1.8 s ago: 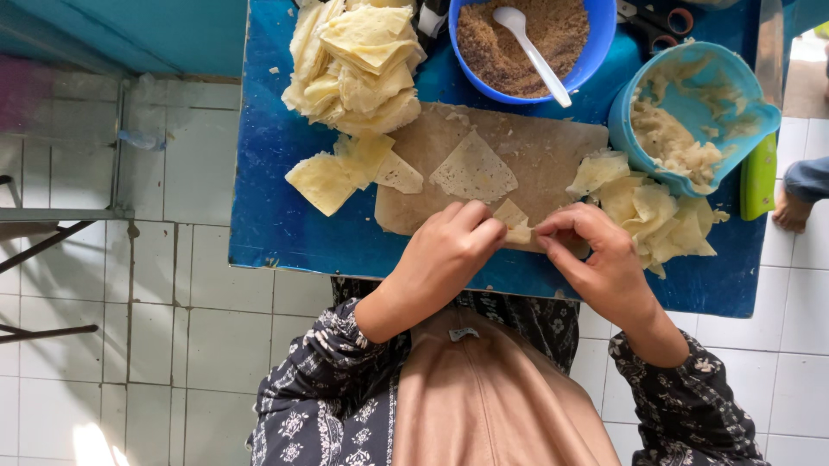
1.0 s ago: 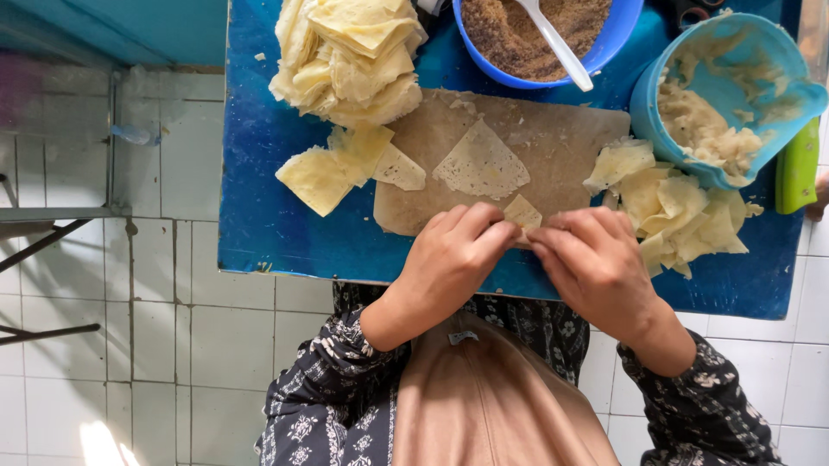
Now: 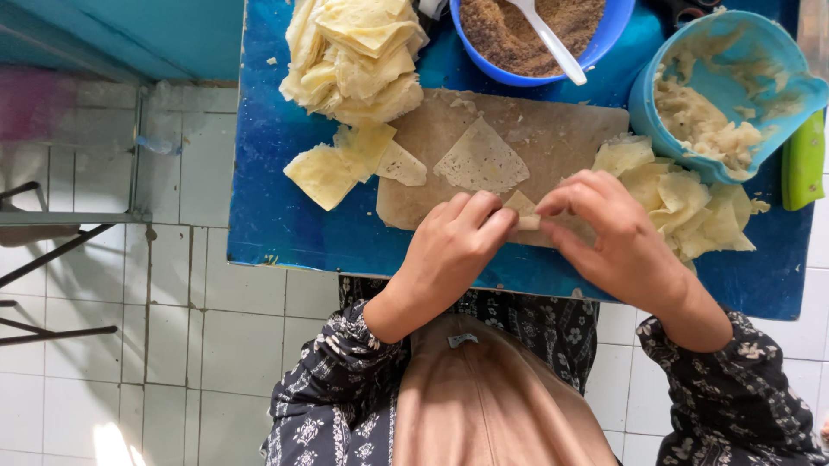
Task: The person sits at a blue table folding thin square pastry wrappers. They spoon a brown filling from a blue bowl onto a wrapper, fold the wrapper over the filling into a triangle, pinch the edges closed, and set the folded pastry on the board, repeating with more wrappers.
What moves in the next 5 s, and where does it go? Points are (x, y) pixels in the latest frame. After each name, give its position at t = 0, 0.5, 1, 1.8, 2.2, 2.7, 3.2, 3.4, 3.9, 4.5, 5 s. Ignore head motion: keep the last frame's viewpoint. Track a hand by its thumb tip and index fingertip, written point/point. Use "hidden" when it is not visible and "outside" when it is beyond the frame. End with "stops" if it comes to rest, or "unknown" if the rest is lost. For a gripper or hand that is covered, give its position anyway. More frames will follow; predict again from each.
small filled pastry wrapper: (523, 215) (510, 222) (524, 224) (519, 177) hidden hidden hidden hidden hidden hidden hidden
thin triangular pastry wrapper: (482, 159) (482, 159) (482, 159) (482, 159) (482, 159) (489, 159) (501, 177) (486, 177) (482, 203) (466, 207) (466, 207)
white plastic spoon: (547, 32) (547, 32) (547, 32) (547, 32) (547, 32) (547, 32) (547, 32) (547, 32) (547, 32) (535, 5) outside
left hand: (502, 235)/(507, 220) (501, 235)/(500, 199) (497, 246)/(509, 213) (451, 181)/(438, 149) (456, 165)/(451, 158) (468, 157)/(469, 124) (476, 189)/(470, 162) (469, 201)/(471, 171) (458, 202)/(467, 163) (455, 199)/(441, 170) (451, 202)/(438, 191)
right hand: (548, 225)/(548, 211) (525, 242)/(525, 228) (533, 242)/(534, 225) (542, 182)/(541, 164) unknown

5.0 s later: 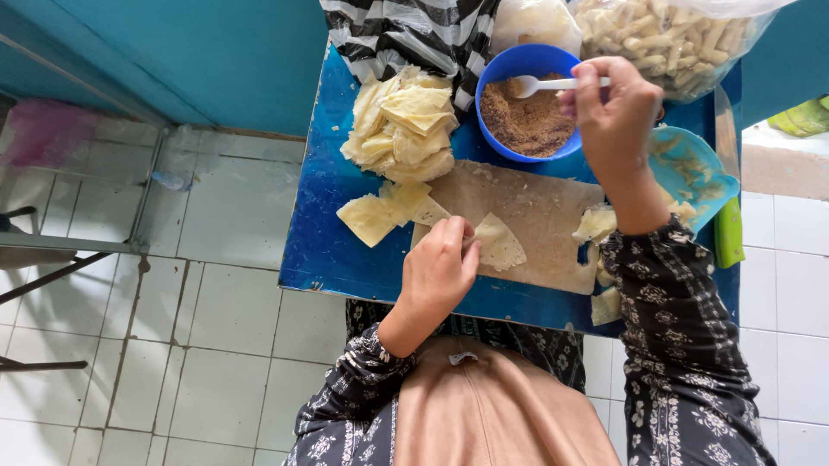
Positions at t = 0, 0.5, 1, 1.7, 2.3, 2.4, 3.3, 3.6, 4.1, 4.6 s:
white plastic spoon: (557, 84) (584, 108) (593, 110) (582, 113) (593, 114) (599, 124) (516, 250) (547, 119) (559, 104) (559, 104)
left hand: (477, 243)/(467, 234) (470, 242)/(466, 227) (469, 243)/(468, 225) (467, 243)/(464, 225) (463, 245)/(461, 226) (464, 246)/(461, 227) (472, 248)/(468, 226) (481, 252)/(482, 227) (485, 252)/(482, 245) (479, 259)/(482, 237)
right hand: (583, 64)/(574, 71) (615, 92)/(603, 98) (638, 93)/(622, 102) (626, 94)/(610, 101) (645, 96)/(626, 104) (655, 108)/(635, 119) (542, 284)/(544, 276) (567, 160)/(578, 130) (513, 255)/(518, 250) (498, 249)/(500, 234)

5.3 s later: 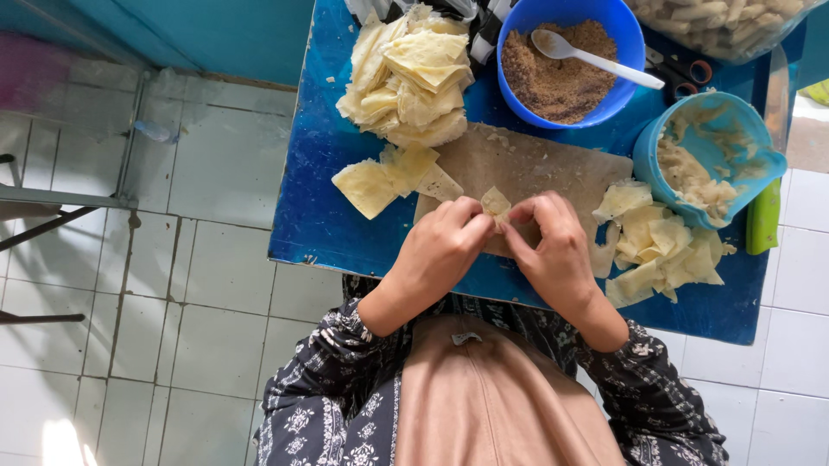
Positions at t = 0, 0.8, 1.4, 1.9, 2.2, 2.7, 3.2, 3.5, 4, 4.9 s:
thin triangular pastry wrapper: (495, 211) (495, 208) (495, 205) (490, 211) (500, 220) (499, 220) (504, 214) (492, 203) (666, 76) hidden
left hand: (485, 235)/(485, 226) (488, 218)/(479, 212) (489, 218)/(485, 210) (477, 206)/(470, 196) (483, 240)/(495, 218) (486, 227)/(486, 215) (479, 234)/(492, 202) (454, 212)/(466, 174) (441, 204)/(436, 167) (326, 222)/(317, 211)
right hand: (509, 227)/(513, 221) (506, 223)/(508, 215) (510, 217)/(509, 207) (506, 225)/(506, 217) (508, 237)/(508, 227) (507, 234)/(506, 222) (513, 225)/(513, 200) (502, 214)/(504, 200) (683, 99)/(683, 100) (396, 210)/(391, 189)

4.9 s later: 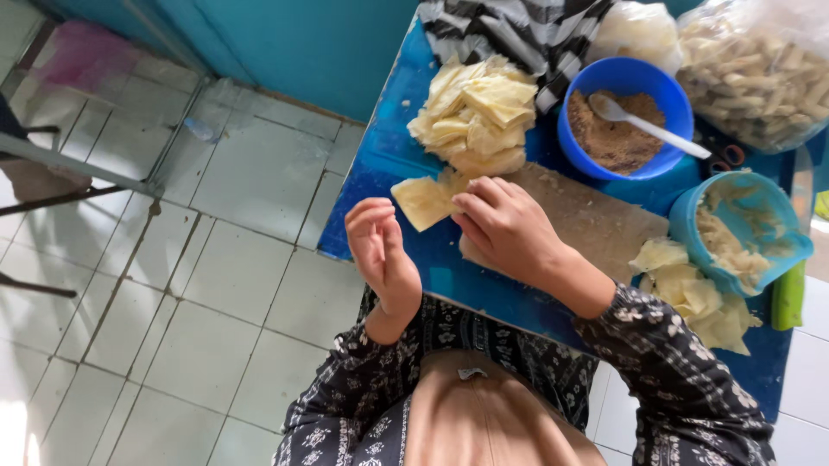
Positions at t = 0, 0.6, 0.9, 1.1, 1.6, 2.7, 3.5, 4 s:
small stack of square yellow wrappers: (422, 202) (405, 192) (401, 183) (403, 177) (420, 190) (578, 213) (572, 206) (557, 203)
left hand: (392, 220)/(388, 208) (382, 210)/(368, 195) (385, 207)/(376, 196) (399, 198)/(407, 197) (417, 167)/(447, 173) (564, 183)/(601, 202) (580, 206)/(587, 197) (578, 199)/(585, 198)
right hand: (454, 223)/(454, 202) (421, 227)/(431, 222) (435, 206)/(443, 205) (442, 185)/(442, 184) (459, 244)/(452, 234) (611, 224)/(611, 206) (621, 216)/(624, 210) (603, 225)/(618, 215)

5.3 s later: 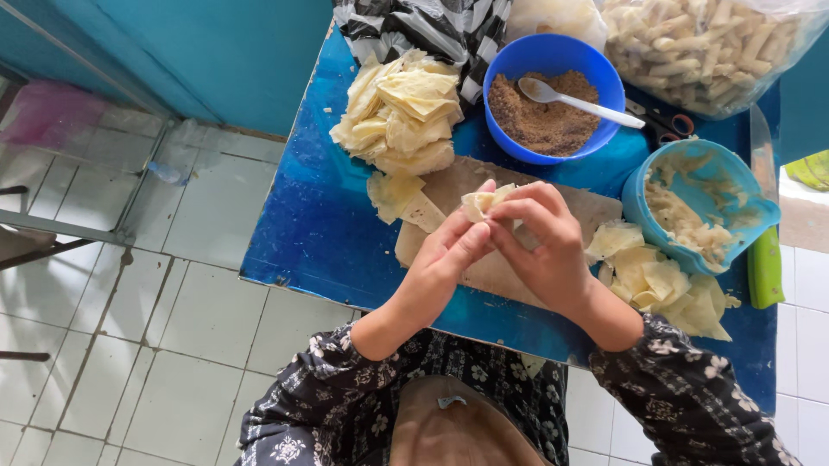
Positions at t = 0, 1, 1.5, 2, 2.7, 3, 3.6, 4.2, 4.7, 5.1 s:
small stack of square yellow wrappers: (487, 205) (562, 183) (484, 227) (462, 224) (429, 218) (465, 242) (488, 238) (489, 240) (479, 241) (479, 241)
thin pale yellow wrapper: hidden (454, 271) (452, 277) (489, 237) (482, 226) hidden hidden hidden hidden hidden
left hand: (470, 223)/(495, 194) (468, 235)/(486, 227) (473, 236)/(487, 231) (474, 239)/(474, 231) (456, 213)/(457, 196) (449, 221)/(461, 188) (471, 233)/(465, 185) (470, 236)/(477, 193) (473, 236)/(470, 207) (392, 200)/(369, 183)
right hand: (488, 228)/(497, 213) (585, 185)/(588, 184) (533, 216)/(509, 207) (503, 240)/(513, 225) (503, 219)/(506, 213) (494, 241)/(481, 238) (515, 245)/(515, 229) (517, 241)/(524, 233) (527, 225)/(535, 219) (494, 223)/(498, 215)

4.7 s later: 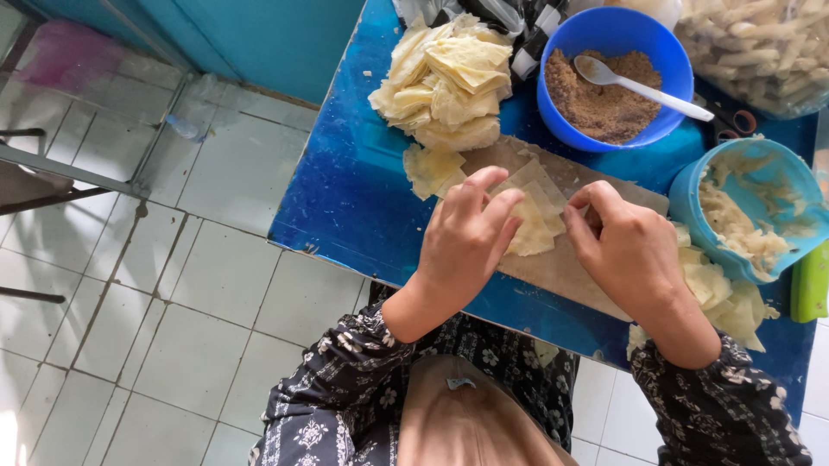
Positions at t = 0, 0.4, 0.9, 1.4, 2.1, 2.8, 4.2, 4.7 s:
small pale wrapper strip: (456, 189) (456, 189) (456, 189) (468, 166) (508, 247) (518, 236) hidden hidden
torn yellow wrapper piece: (431, 170) (429, 167) (402, 184) (398, 185) (391, 186) stops
folded bunch of yellow wrappers: hidden hidden hidden hidden hidden hidden (515, 161) (540, 196)
left hand: (514, 220)/(517, 190) (429, 176)/(408, 156) (395, 171)/(384, 151) (401, 180)/(396, 151) (496, 245)/(499, 217) (502, 220)/(505, 198) (461, 154)/(514, 151) (519, 197)/(542, 199)
right hand: (569, 214)/(578, 208) (537, 209)/(542, 201) (501, 208)/(505, 199) (481, 169)/(481, 163) (523, 246)/(522, 245) (543, 241)/(560, 225) (519, 186)/(525, 157) (565, 214)/(574, 187)

